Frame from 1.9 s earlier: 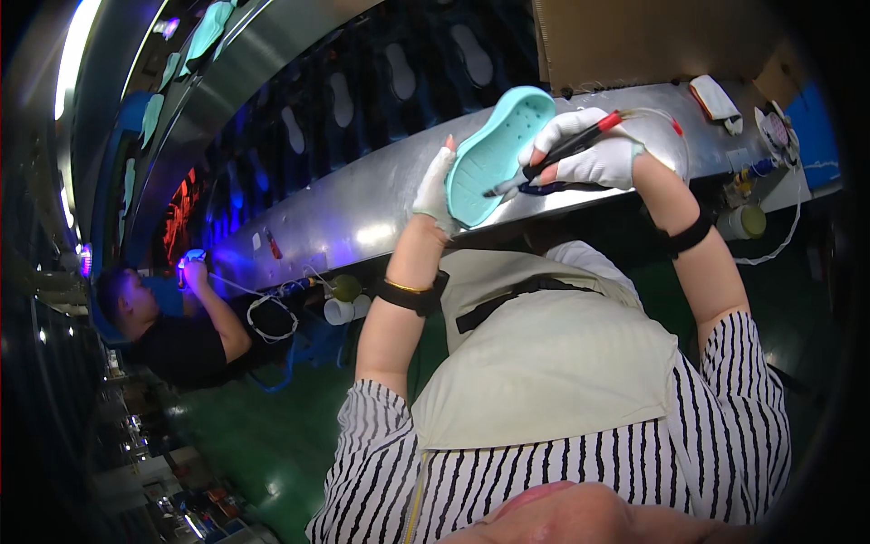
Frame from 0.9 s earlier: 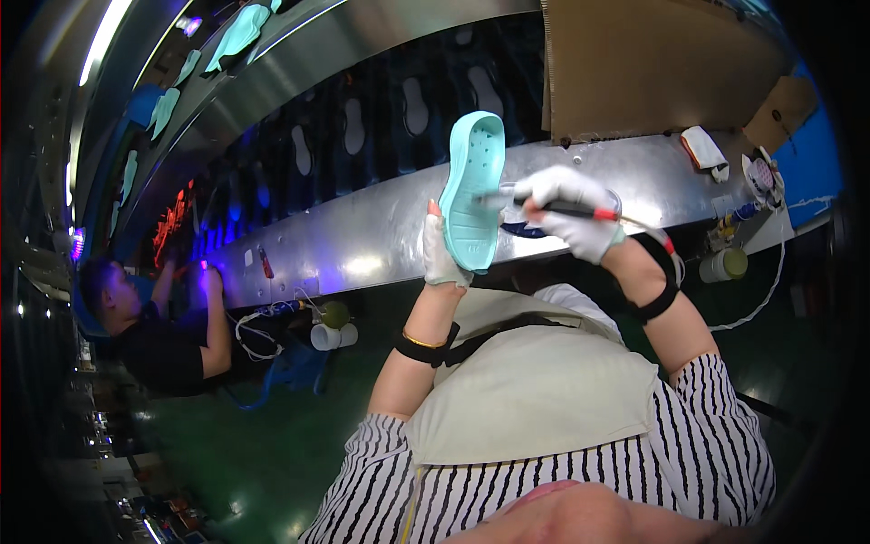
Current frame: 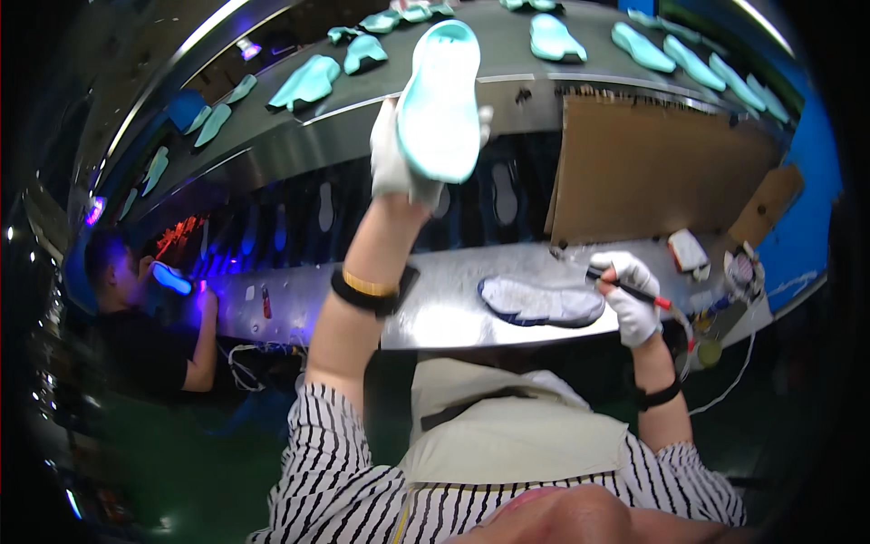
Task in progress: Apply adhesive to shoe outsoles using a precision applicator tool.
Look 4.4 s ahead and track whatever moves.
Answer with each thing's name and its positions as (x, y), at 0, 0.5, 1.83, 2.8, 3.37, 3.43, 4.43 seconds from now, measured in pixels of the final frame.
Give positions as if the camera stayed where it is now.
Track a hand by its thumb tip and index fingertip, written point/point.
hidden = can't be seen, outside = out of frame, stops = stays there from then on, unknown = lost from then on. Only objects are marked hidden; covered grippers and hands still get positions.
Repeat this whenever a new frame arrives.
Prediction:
black and red adhesive brush with hose: (625, 286) (615, 279) (612, 279) (588, 283) (558, 296) (547, 294) (502, 349)
turquoise shoe outsole: (440, 102) (308, 77) (293, 81) (301, 87) (301, 87) (301, 87) hidden
turquoise shoe outsole: (364, 54) (364, 54) (364, 54) (361, 169) (468, 355) (478, 348) (470, 340)
left hand: (396, 99)/(447, 81) (295, 68)/(295, 47) (301, 102)/(295, 100) (243, 129)/(259, 131) (419, 299)/(488, 300) (424, 296)/(485, 288) (420, 293)/(479, 288)
right hand: (597, 286)/(603, 280) (599, 283)/(605, 273) (599, 288)/(604, 279) (571, 286)/(576, 275) (542, 302)/(546, 288) (530, 299)/(533, 284) (485, 347)/(485, 335)

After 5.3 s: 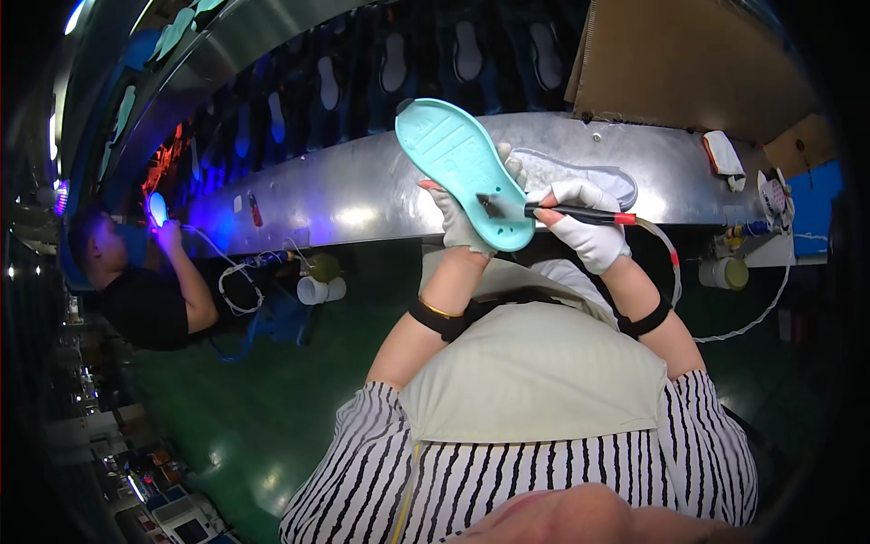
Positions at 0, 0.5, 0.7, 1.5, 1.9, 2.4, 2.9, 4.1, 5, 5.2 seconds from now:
black and red adhesive brush with hose: (564, 212) (549, 227) (562, 224) (571, 186) (573, 186) (567, 186) (550, 221) (548, 214) (560, 187) (565, 189)
turquoise shoe outsole: (465, 171) (496, 166) (507, 172) (461, 228) (492, 219) (508, 210) (480, 185) (496, 141) (514, 172) (515, 172)
left hand: (414, 182)/(481, 141) (435, 148)/(516, 148) (467, 144)/(527, 160) (447, 188)/(502, 174) (453, 183)/(500, 172) (451, 172)/(505, 163) (418, 159)/(482, 141) (440, 146)/(500, 134) (488, 140)/(525, 160) (481, 136)/(514, 154)
right hand: (538, 222)/(543, 211) (536, 254)/(532, 234) (547, 250)/(546, 235) (568, 193)/(568, 176) (565, 183)/(564, 173) (540, 187)/(541, 177) (525, 229)/(525, 219) (524, 219)/(527, 210) (544, 219)/(540, 196) (554, 220)/(545, 201)

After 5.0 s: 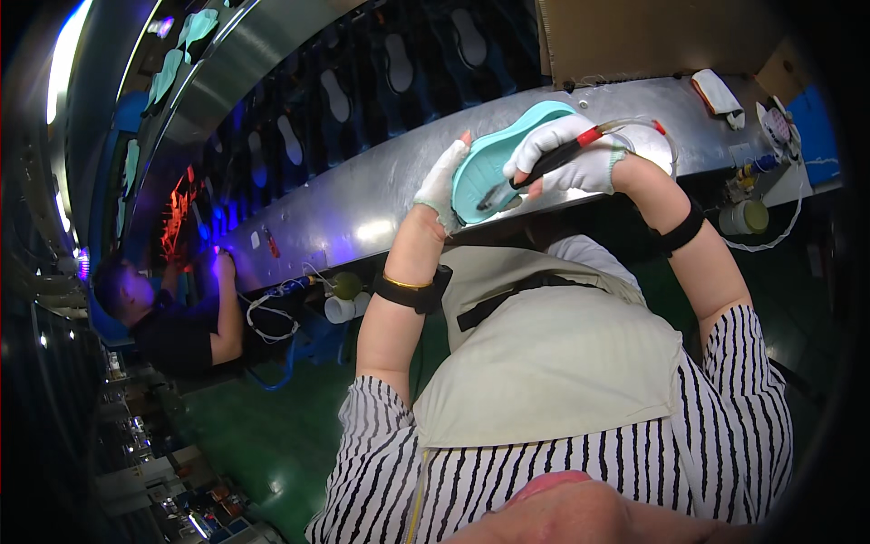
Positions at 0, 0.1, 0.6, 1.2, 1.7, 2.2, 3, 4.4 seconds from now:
black and red adhesive brush with hose: (544, 165) (550, 165) (532, 185) (537, 114) (550, 128) (541, 162) (635, 136) (517, 170)
turquoise shoe outsole: (500, 159) (502, 159) (468, 138) (475, 151) (464, 151) (453, 120) (208, 15) hidden
turquoise shoe outsole: hidden hidden hidden hidden hidden hidden outside (505, 210)
left hand: (465, 133)/(509, 145) (458, 131)/(497, 141) (420, 149)/(474, 125) (427, 161)/(483, 134) (416, 161)/(469, 135) (401, 132)/(445, 106) outside (433, 178)/(477, 151)
right hand: (535, 200)/(526, 178) (546, 199)/(532, 182) (508, 193)/(506, 185) (513, 123)/(516, 114) (527, 136)/(529, 127) (523, 172)/(523, 168) (613, 142)/(617, 131) (494, 178)/(495, 160)

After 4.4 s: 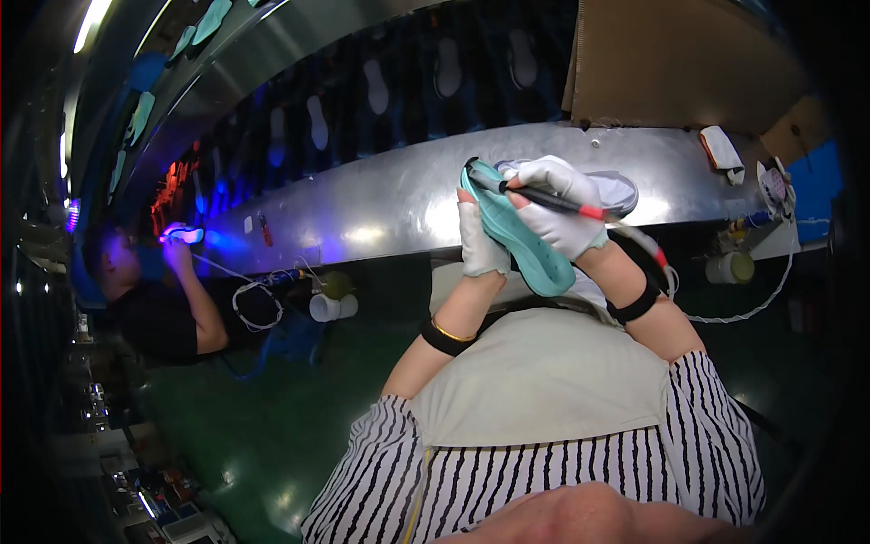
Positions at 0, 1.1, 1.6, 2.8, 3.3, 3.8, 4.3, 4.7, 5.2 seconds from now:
black and red adhesive brush with hose: (537, 194) (561, 249) (558, 242) (587, 182) (572, 178) (563, 221) (558, 230) (569, 214) (564, 215)
turquoise shoe outsole: (517, 231) (498, 230) (462, 191) (452, 162) (525, 219) (503, 202) (488, 186) (502, 158) (503, 150)
left hand: (454, 189)/(499, 171) (465, 224)/(527, 214) (412, 204)/(479, 161) (360, 144)/(428, 109) (497, 194)/(533, 186) (464, 182)/(506, 164) (441, 168)/(494, 150) (457, 175)/(501, 151) (450, 157)/(508, 141)
right hand: (514, 199)/(518, 182) (542, 256)/(544, 246) (538, 245)/(542, 234) (576, 200)/(580, 184) (545, 177)/(548, 168) (540, 229)/(542, 217) (539, 240)/(540, 229) (547, 218)/(551, 210) (544, 226)/(545, 215)

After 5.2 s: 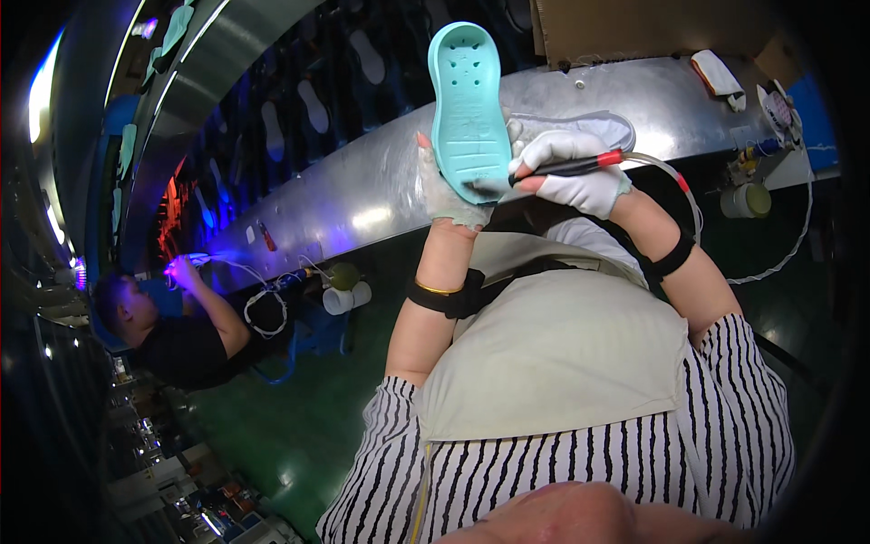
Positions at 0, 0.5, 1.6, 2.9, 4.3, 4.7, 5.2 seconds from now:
black and red adhesive brush with hose: (546, 171) (549, 155) (531, 175) (530, 99) (549, 162) (569, 130) (632, 117)
turquoise shoe outsole: (469, 113) (483, 113) (472, 115) (471, 138) (474, 123) (450, 87) (167, 19)
left hand: (414, 133)/(474, 102) (417, 118)/(486, 101) (418, 118)/(483, 108) (422, 149)/(486, 121) (408, 117)/(466, 108) (377, 70)/(447, 67) outside
right hand: (526, 188)/(526, 175) (527, 167)/(525, 153) (511, 191)/(510, 179) (509, 106)/(505, 91) (538, 196)/(529, 186) (556, 154)/(550, 141) (611, 132)/(615, 115)

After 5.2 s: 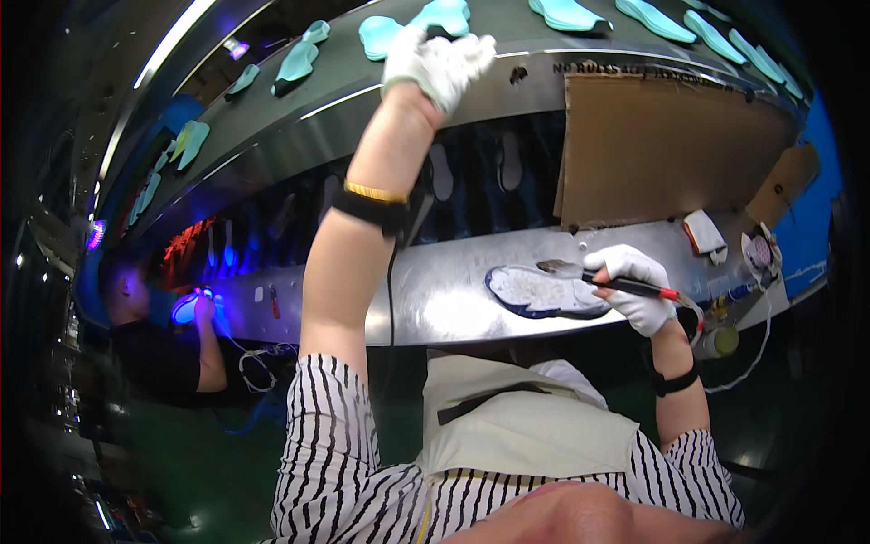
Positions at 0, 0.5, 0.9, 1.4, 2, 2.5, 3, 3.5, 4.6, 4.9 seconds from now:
black and red adhesive brush with hose: (614, 282) (594, 279) (603, 284) (587, 289) (570, 290) (536, 285) (513, 339) (541, 341) (529, 330) (535, 335)
turquoise shoe outsole: (381, 37) (372, 36) (315, 57) (307, 65) (439, 355) (500, 338) (483, 330) (485, 346) (468, 286) (492, 297)
left hand: (427, 25)/(453, 27) (372, 71)/(364, 58) (296, 107)/(294, 88) (307, 86)/(305, 73) (389, 273)/(411, 290) (446, 296)/(502, 282) (429, 292)/(478, 275) (448, 331)/(495, 317) (418, 281)/(493, 267) (459, 273)/(510, 283)
right hand: (596, 292)/(601, 280) (578, 291)/(582, 277) (585, 292)/(590, 280) (573, 302)/(576, 289) (552, 292)/(556, 278) (516, 290)/(519, 279) (495, 335)/(496, 325) (518, 352)/(521, 342) (513, 345)/(514, 332) (524, 359)/(519, 348)

